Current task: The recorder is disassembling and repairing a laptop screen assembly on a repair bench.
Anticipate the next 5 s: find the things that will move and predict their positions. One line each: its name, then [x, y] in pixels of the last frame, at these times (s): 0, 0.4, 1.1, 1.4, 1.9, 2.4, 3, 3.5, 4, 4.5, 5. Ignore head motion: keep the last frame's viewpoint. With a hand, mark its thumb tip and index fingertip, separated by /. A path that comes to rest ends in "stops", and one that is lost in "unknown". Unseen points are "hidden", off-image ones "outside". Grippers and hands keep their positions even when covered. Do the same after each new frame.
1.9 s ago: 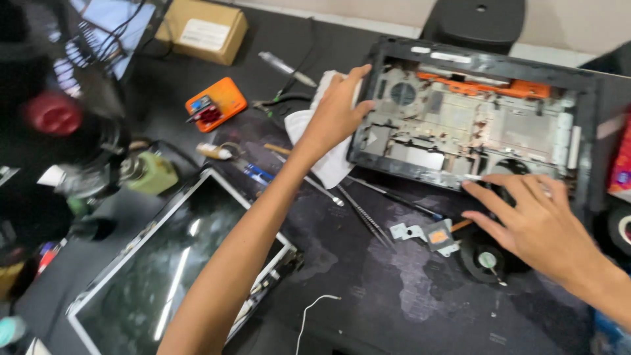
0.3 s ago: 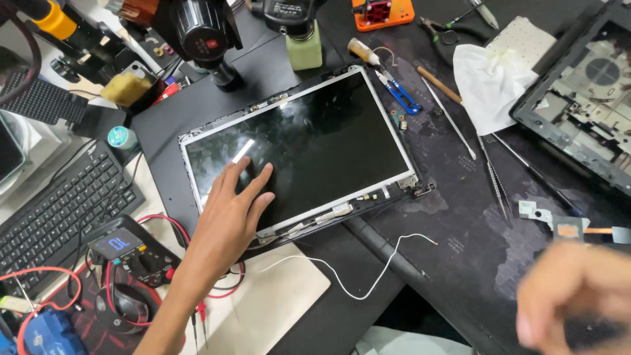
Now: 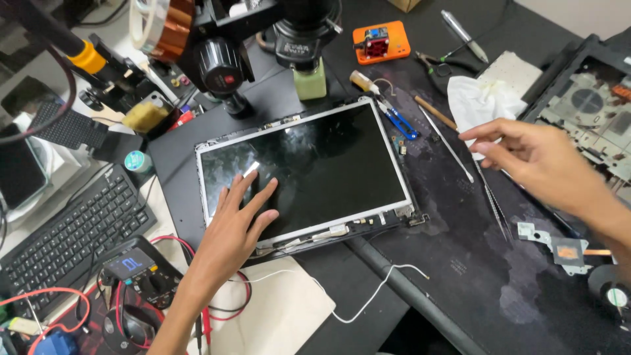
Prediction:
laptop LCD screen assembly: [304, 176] [300, 174] [299, 179] [298, 177] [300, 174] [299, 175] [302, 176] [288, 175] stops
small green bottle: [311, 81] [311, 81] [315, 86] [322, 74] [334, 56] [345, 37] stops
black and blue screwdriver: [547, 212] [547, 212] [547, 212] [547, 212] [547, 212] [547, 212] [536, 190] [570, 131] [431, 152] [424, 160] [418, 172]
left hand: [274, 214]/[273, 181] [269, 213]/[266, 180] [274, 207]/[264, 181] [277, 209]/[266, 179] [295, 210]/[268, 176] [348, 237]/[358, 195] [352, 227]/[358, 185] [367, 209]/[375, 190] [368, 220]/[375, 189] stops
right hand: [479, 153]/[463, 144] [398, 175]/[393, 150] [319, 88]/[325, 54] [344, 59]/[353, 25] [344, 47]/[354, 14] [453, 104]/[443, 94] [564, 213]/[584, 210] [546, 153]/[559, 131] [427, 164]/[467, 125] [417, 174]/[450, 140] [421, 182]/[443, 156]

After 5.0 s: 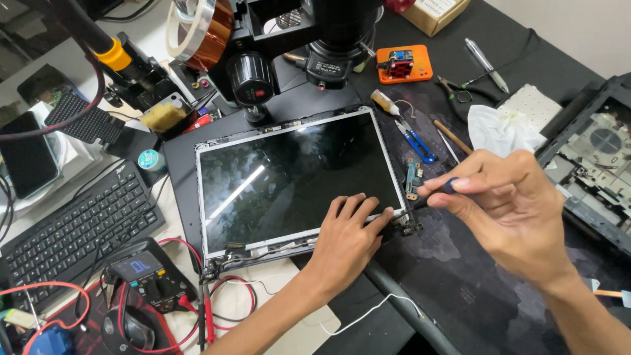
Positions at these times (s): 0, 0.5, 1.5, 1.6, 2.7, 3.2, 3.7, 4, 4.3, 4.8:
black and blue screwdriver: [434, 193] [425, 193] [430, 192] [431, 194] [445, 168] [452, 178] [436, 195] [478, 134] [484, 117] [503, 66]
thin black cable: [518, 54] [518, 54] [518, 54] [518, 54] [518, 54] [518, 54] [518, 54] [518, 54] [518, 54] [536, 34]
left hand: [377, 240]/[390, 209] [378, 240]/[392, 209] [378, 222]/[394, 214] [381, 226]/[395, 216] [392, 227]/[393, 218] [392, 209]/[388, 206] [393, 190]/[401, 203] [395, 193]/[408, 187] [400, 199]/[412, 191] [405, 142]/[408, 135]
right hand: [440, 205]/[466, 181] [426, 203]/[447, 179] [435, 209]/[453, 184] [435, 206]/[453, 181] [453, 175]/[471, 142] [428, 180]/[431, 150] [414, 209]/[413, 194] [461, 146]/[471, 141] [467, 126]/[473, 118] [489, 75]/[491, 68]

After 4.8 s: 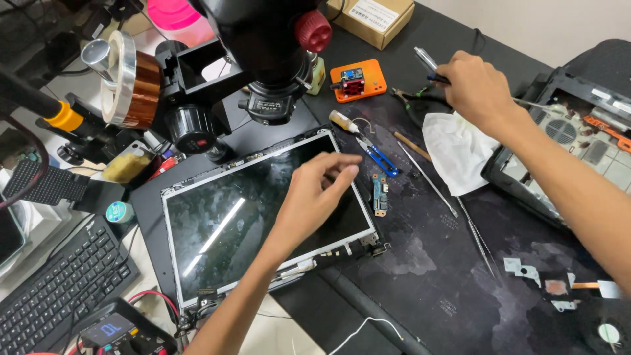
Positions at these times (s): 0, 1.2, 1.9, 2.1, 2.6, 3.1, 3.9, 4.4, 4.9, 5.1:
black and blue screwdriver: [444, 81] [390, 61] [390, 60] [388, 60] [381, 60] [382, 60] [394, 47] [386, 55] [398, 71] [391, 80]
small blue and red circuit module: [351, 82] [350, 81] [351, 80] [350, 81] [348, 81] [350, 80] [363, 87] [379, 102] [368, 86] [369, 90]
thin black cable: [477, 41] [457, 26] [458, 24] [457, 25] [456, 24] [456, 25] [435, 10] [428, 2] [380, 25] [387, 35]
left hand: [355, 171]/[359, 161] [342, 86]/[337, 72] [341, 86]/[338, 71] [338, 88]/[339, 70] [340, 87]/[336, 71] [342, 84]/[339, 69] [352, 94]/[342, 84] [369, 93]/[371, 92] [361, 85]/[367, 91] [359, 85]/[367, 93]
right hand: [436, 87]/[437, 80] [376, 75]/[376, 66] [376, 72]/[372, 63] [378, 69]/[371, 65] [378, 70]/[368, 65] [381, 71]/[371, 65] [367, 61]/[371, 58] [364, 82]/[358, 67] [368, 97]/[370, 64] [372, 105]/[373, 74]

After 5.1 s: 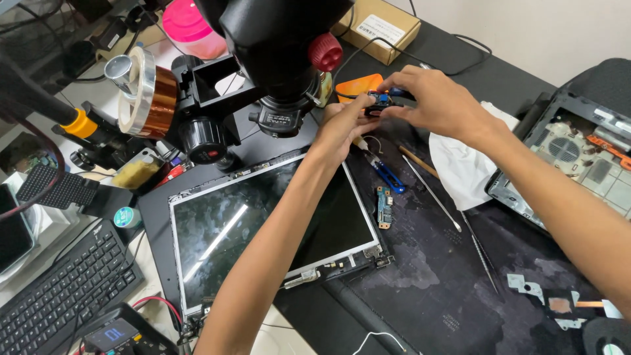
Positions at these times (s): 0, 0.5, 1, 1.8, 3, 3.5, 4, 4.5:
black and blue screwdriver: [402, 94] [391, 84] [384, 89] [384, 92] [391, 96] [394, 105] stops
small blue and red circuit module: [380, 102] [368, 91] [364, 94] [353, 103] [358, 106] [362, 116] stops
thin black cable: [399, 49] [406, 50] [410, 51] [395, 59] [399, 61] [396, 67] stops
left hand: [370, 97]/[377, 104] [350, 101]/[330, 96] [335, 104]/[331, 93] [334, 102]/[335, 96] [333, 110]/[337, 97] [340, 117]/[342, 107] stops
right hand: [383, 118]/[384, 87] [379, 94]/[371, 76] [373, 99]/[364, 83] [378, 108]/[378, 94] [379, 112]/[379, 101] [381, 125]/[384, 108] [380, 124]/[383, 111] [381, 118]/[384, 106]

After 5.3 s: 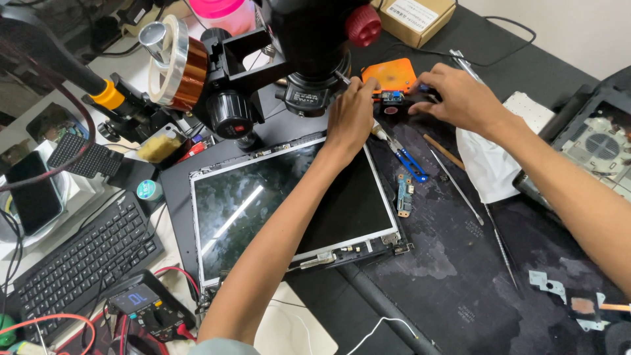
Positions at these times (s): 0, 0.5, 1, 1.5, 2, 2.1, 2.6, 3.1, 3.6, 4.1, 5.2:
laptop LCD screen assembly: [292, 209] [293, 205] [293, 207] [293, 219] [288, 227] [287, 226] [291, 226] [291, 224] [293, 229] [294, 228] [287, 232]
black and blue screwdriver: [428, 89] [467, 84] [490, 132] [492, 143] [433, 112] [416, 108] [401, 109] [394, 109] [374, 120] [375, 125] [382, 115]
thin black cable: [434, 53] [362, 85] stops
left hand: [367, 100]/[373, 86] [347, 214]/[346, 190] [308, 282]/[322, 248] [296, 304]/[320, 271] [325, 277]/[331, 249] [348, 237]/[348, 220] [363, 164]/[370, 156] [369, 165]/[373, 159] [370, 167]/[369, 161] stops
right hand: [411, 111]/[417, 90] [454, 86]/[436, 70] [487, 141]/[484, 149] [486, 145]/[484, 133] [430, 121]/[469, 94] [414, 118]/[449, 87] [397, 114]/[421, 85] [389, 115]/[414, 85] [379, 111]/[394, 89] [379, 124]/[388, 95] [410, 104]/[395, 87]

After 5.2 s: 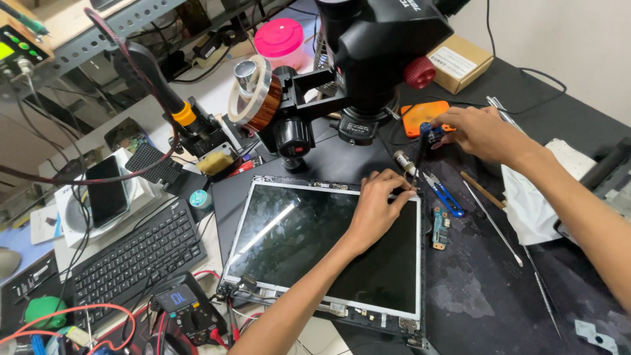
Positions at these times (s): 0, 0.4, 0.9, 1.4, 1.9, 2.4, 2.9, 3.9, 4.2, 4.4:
black and blue screwdriver: [422, 148] [426, 146] [423, 144] [442, 152] [435, 147] [437, 146] [441, 144] [429, 149] [435, 144] [436, 144]
small blue and red circuit module: [434, 133] [436, 142] [436, 142] [436, 142] [436, 142] [436, 142] [427, 145] [427, 145] [427, 145] hidden
right hand: [449, 140]/[436, 124] [442, 131]/[432, 110] [421, 150]/[443, 126] [434, 149]/[465, 135] [475, 109]/[474, 98] [445, 147]/[447, 136] [467, 120]/[459, 102] [431, 143]/[450, 127] [436, 138]/[456, 122] [434, 141]/[457, 118]

